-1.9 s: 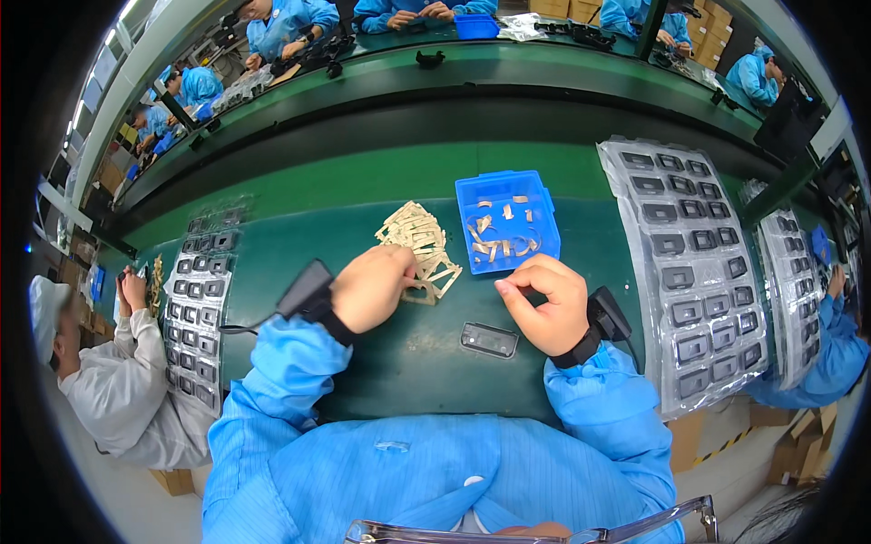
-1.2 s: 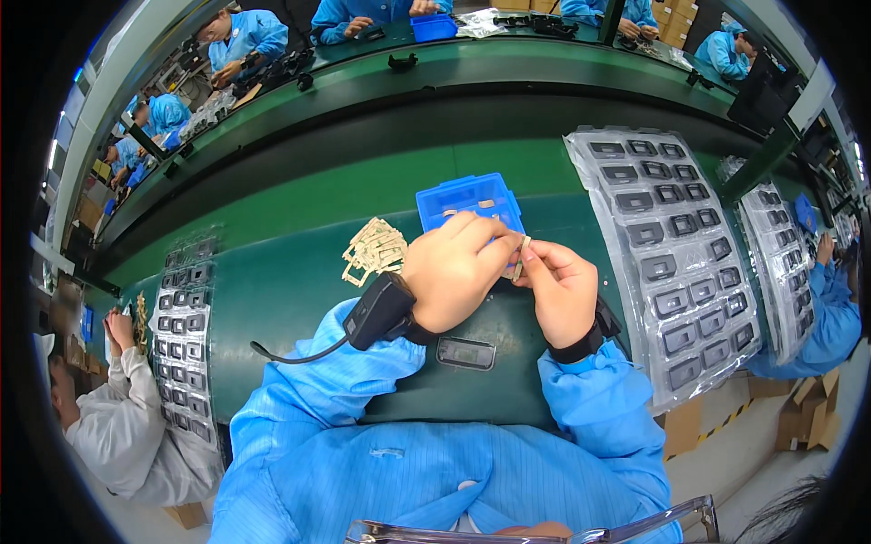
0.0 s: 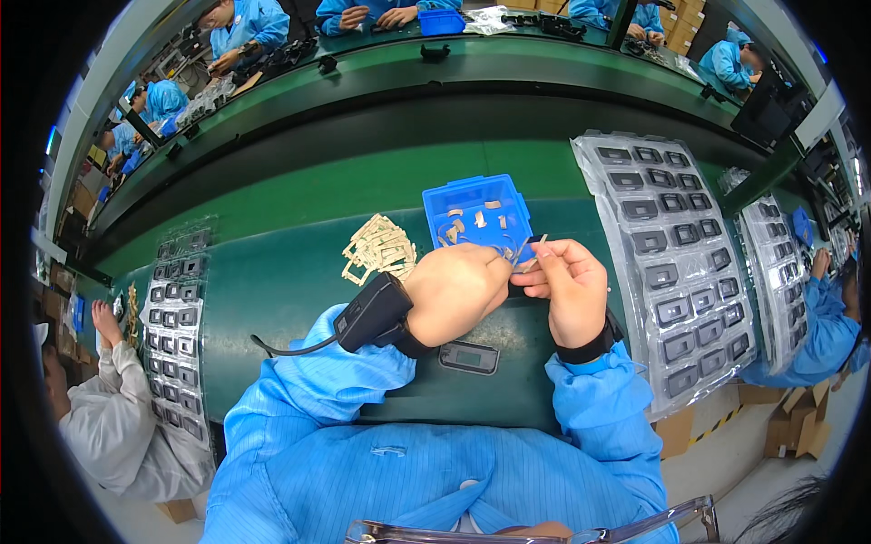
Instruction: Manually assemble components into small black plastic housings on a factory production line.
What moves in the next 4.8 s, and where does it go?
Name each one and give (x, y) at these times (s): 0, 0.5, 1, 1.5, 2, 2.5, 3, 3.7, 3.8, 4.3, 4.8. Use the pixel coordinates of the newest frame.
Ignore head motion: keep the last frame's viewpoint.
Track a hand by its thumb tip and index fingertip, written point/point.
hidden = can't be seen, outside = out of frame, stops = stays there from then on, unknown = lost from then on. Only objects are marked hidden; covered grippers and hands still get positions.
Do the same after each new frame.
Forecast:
black plastic housing: (468, 358) (468, 358) (468, 358) (468, 358) (468, 358) (467, 359) (472, 358) (475, 357) (475, 353) (477, 342) (474, 343)
adhesive gasket frame with tan backing: (527, 256) (510, 245) (513, 263) (516, 262) (476, 346) (471, 350) (473, 352) (477, 352) (476, 350) (476, 340) hidden
left hand: (495, 286)/(500, 272) (502, 268)/(499, 269) (502, 267)/(503, 267) (494, 252)/(502, 239) (448, 353)/(459, 346) (450, 380)/(461, 341) (451, 377)/(460, 344) (448, 374)/(461, 358) (451, 374)/(462, 359) (453, 375)/(464, 357) (473, 384)/(468, 368)
right hand: (540, 250)/(530, 250) (518, 271)/(512, 248) (520, 271)/(522, 263) (532, 261)/(535, 255) (498, 370)/(486, 352) (485, 376)/(489, 343) (483, 376)/(487, 340) (486, 374)/(484, 339) (487, 368)/(483, 333) (492, 354)/(490, 320) (505, 346)/(511, 321)

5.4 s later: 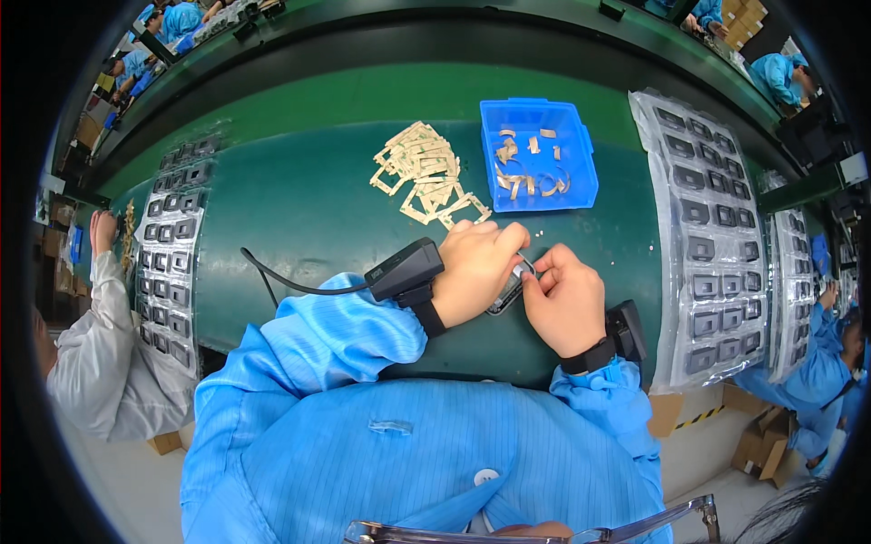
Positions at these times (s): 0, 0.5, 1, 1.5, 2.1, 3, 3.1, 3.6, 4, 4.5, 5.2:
black plastic housing: (510, 286) (516, 284) (536, 271) (574, 191) (564, 189) (570, 211) (570, 211) (562, 220) (563, 217) (576, 220) (572, 199)
left hand: (517, 257)/(522, 243) (506, 261)/(516, 245) (542, 250)/(543, 221) (557, 171)/(555, 157) (550, 164)/(550, 159) (568, 203)/(584, 191) (570, 202)/(584, 190) (564, 200)/(577, 197) (562, 201)/(560, 189) (571, 189)/(564, 175) (569, 188)/(566, 176)
right hand: (529, 275)/(541, 271) (520, 291)/(539, 270) (542, 263)/(546, 220) (589, 198)/(586, 185) (563, 229)/(577, 190) (587, 215)/(589, 203) (587, 215)/(590, 203) (597, 211)/(587, 205) (607, 207)/(579, 196) (589, 206)/(599, 179) (597, 203)/(592, 187)

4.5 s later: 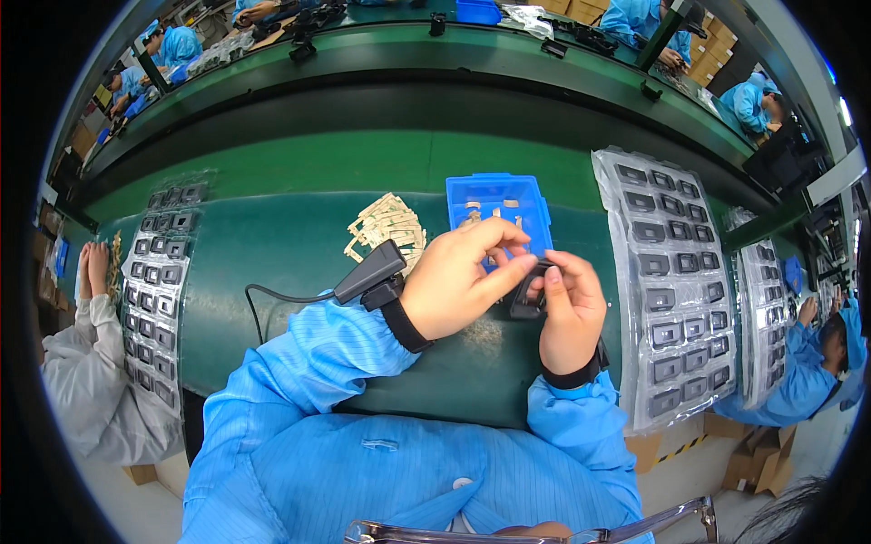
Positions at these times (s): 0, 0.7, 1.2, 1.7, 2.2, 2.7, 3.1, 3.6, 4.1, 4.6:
black plastic housing: (532, 288) (527, 270) (527, 262) (521, 269) (529, 269) (528, 284) (527, 287) (518, 312) (706, 300) (694, 300)
left hand: (525, 263)/(520, 249) (523, 262)/(521, 250) (517, 276)/(523, 258) (512, 277)/(511, 270) (476, 219)/(483, 208) (514, 269)/(531, 256) (514, 273)/(523, 263) (526, 294)/(494, 288) (507, 417)/(507, 406) (507, 410)/(507, 404)
right hand: (545, 274)/(555, 247) (551, 271)/(548, 256) (525, 292)/(542, 252) (523, 297)/(532, 267) (542, 278)/(552, 261) (546, 281)/(548, 266) (568, 271)/(551, 265) (545, 293)/(526, 282) (714, 286)/(722, 291) (701, 299)/(708, 307)

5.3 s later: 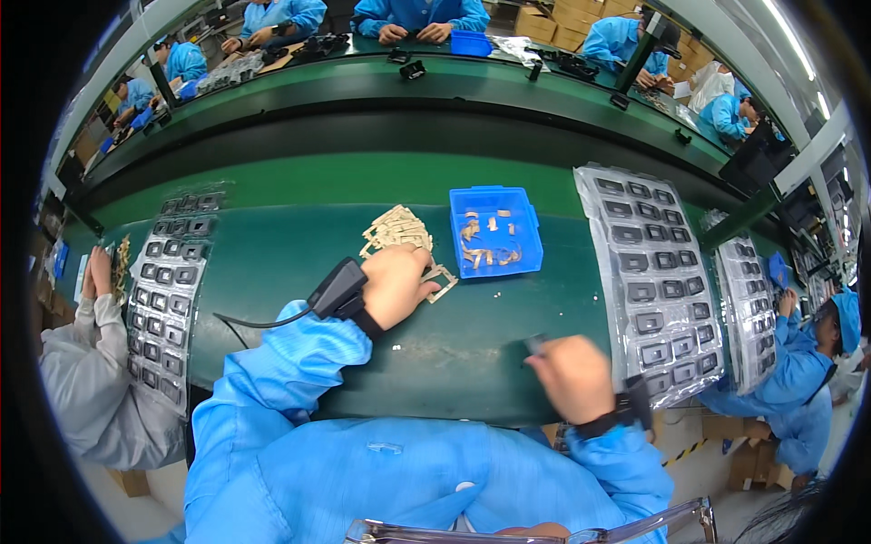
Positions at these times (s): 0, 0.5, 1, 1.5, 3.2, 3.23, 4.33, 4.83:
black plastic housing: (539, 348) (481, 350) stops
adhesive gasket frame with tan backing: (438, 283) (438, 283) (432, 291) (448, 283) (522, 263) (523, 264) (523, 274) (525, 254)
left hand: (433, 283)/(426, 268) (424, 280)/(428, 272) (412, 286)/(420, 270) (423, 285)/(431, 270) (510, 251)/(518, 239) (512, 254)/(520, 244) (512, 282)/(513, 265) (481, 237)/(480, 229)
right hand: (541, 360)/(551, 350) (479, 305)/(485, 304) (502, 285)/(507, 288) (491, 293)/(491, 290) (529, 265)/(536, 242) (529, 266)/(534, 244) (520, 277)/(518, 269) (540, 264)/(541, 256)

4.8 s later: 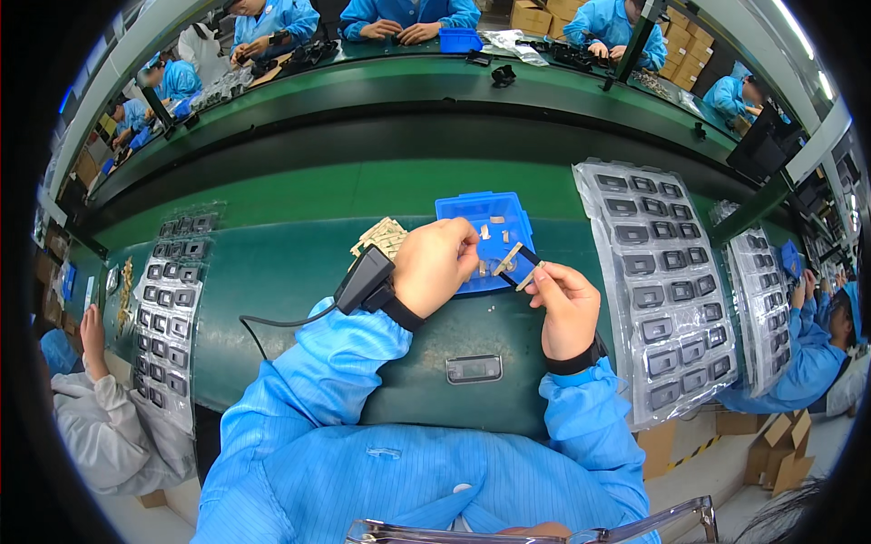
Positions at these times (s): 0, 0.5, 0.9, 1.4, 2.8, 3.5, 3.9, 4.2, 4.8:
black plastic housing: (474, 369) (474, 369) (474, 369) (473, 368) (474, 363) (474, 364) (481, 358) (514, 274) (514, 263)
adhesive gasket frame with tan backing: (517, 267) (517, 295) (477, 353) (474, 365) hidden hidden hidden hidden hidden
left hand: (471, 248)/(469, 240) (496, 288)/(509, 290) (463, 365)/(464, 358) (456, 389)/(454, 357) (472, 389)/(469, 371) (463, 349)/(456, 342) (472, 337)/(468, 330) (509, 255)/(511, 260) (495, 250)/(492, 241)
right hand: (536, 275)/(536, 265) (528, 295)/(530, 282) (486, 391)/(494, 343) (496, 378)/(497, 350) (505, 356)/(508, 343) (487, 354)/(494, 353) (488, 350)/(496, 324) (526, 275)/(533, 245) (518, 288)/(527, 275)

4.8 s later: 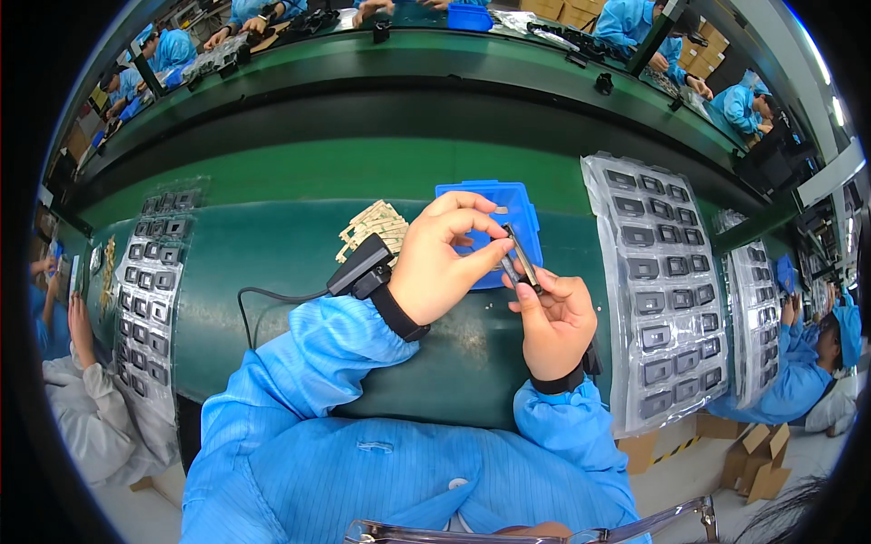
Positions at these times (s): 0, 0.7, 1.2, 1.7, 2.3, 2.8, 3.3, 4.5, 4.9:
black plastic housing: (519, 261) (530, 258) (516, 284) (515, 293) (521, 285) (514, 275) (513, 252) (518, 274) (504, 287)
left hand: (498, 246)/(496, 235) (484, 225)/(482, 221) (516, 277)/(532, 259) (518, 276)/(530, 272) (516, 276)/(496, 276) (513, 261)/(510, 249) (507, 281)/(516, 267) (466, 230)/(469, 218) (507, 275)/(518, 264)
right hand: (520, 288)/(531, 274) (542, 275)/(549, 256) (532, 285)/(534, 275) (547, 279)/(538, 275) (526, 283)/(536, 248) (537, 276)/(535, 261) (516, 292)/(525, 260) (534, 273)/(536, 269) (527, 285)/(530, 278)

